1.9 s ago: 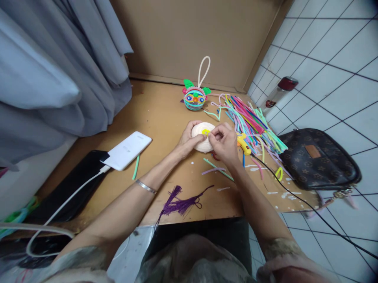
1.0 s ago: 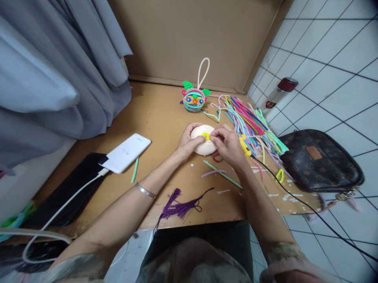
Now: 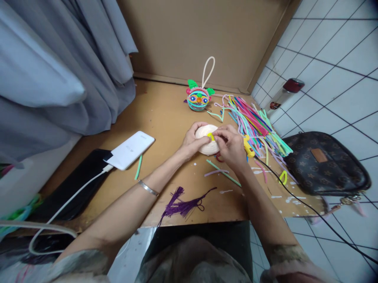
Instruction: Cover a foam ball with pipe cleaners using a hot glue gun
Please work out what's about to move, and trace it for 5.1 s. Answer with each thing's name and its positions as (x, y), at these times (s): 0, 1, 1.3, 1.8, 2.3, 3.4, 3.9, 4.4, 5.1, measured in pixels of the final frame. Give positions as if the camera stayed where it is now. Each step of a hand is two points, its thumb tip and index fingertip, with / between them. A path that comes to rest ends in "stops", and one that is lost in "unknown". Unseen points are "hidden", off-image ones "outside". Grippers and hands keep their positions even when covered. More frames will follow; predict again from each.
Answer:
right hand: (216, 137)/(209, 138) (216, 135)/(211, 137) (215, 135)/(209, 129) (214, 136)/(214, 131) (208, 136)/(215, 136) (211, 135)/(217, 136) (212, 135)/(218, 137) (210, 135)/(217, 138) (229, 125)/(233, 136)

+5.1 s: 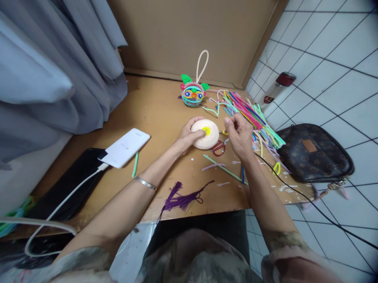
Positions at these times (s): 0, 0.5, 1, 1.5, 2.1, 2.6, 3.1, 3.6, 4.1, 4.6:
right hand: (224, 119)/(228, 129) (212, 128)/(209, 131) (209, 130)/(206, 133) (207, 129)/(206, 133) (210, 127)/(207, 131) (210, 129)/(206, 132) (210, 130)/(208, 133) (209, 129)/(207, 132) (208, 129)/(206, 132) (204, 128)/(204, 132)

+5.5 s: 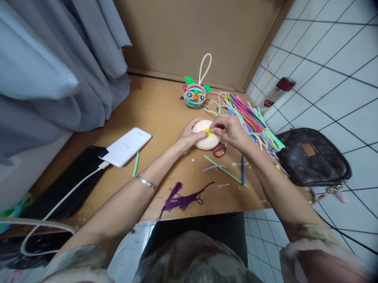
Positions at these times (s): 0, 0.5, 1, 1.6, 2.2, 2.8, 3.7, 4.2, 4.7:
right hand: (210, 130)/(210, 133) (210, 129)/(208, 133) (210, 129)/(209, 133) (209, 131)/(208, 132) (208, 131)/(209, 132) (214, 121)/(212, 127) (209, 133)/(210, 125) stops

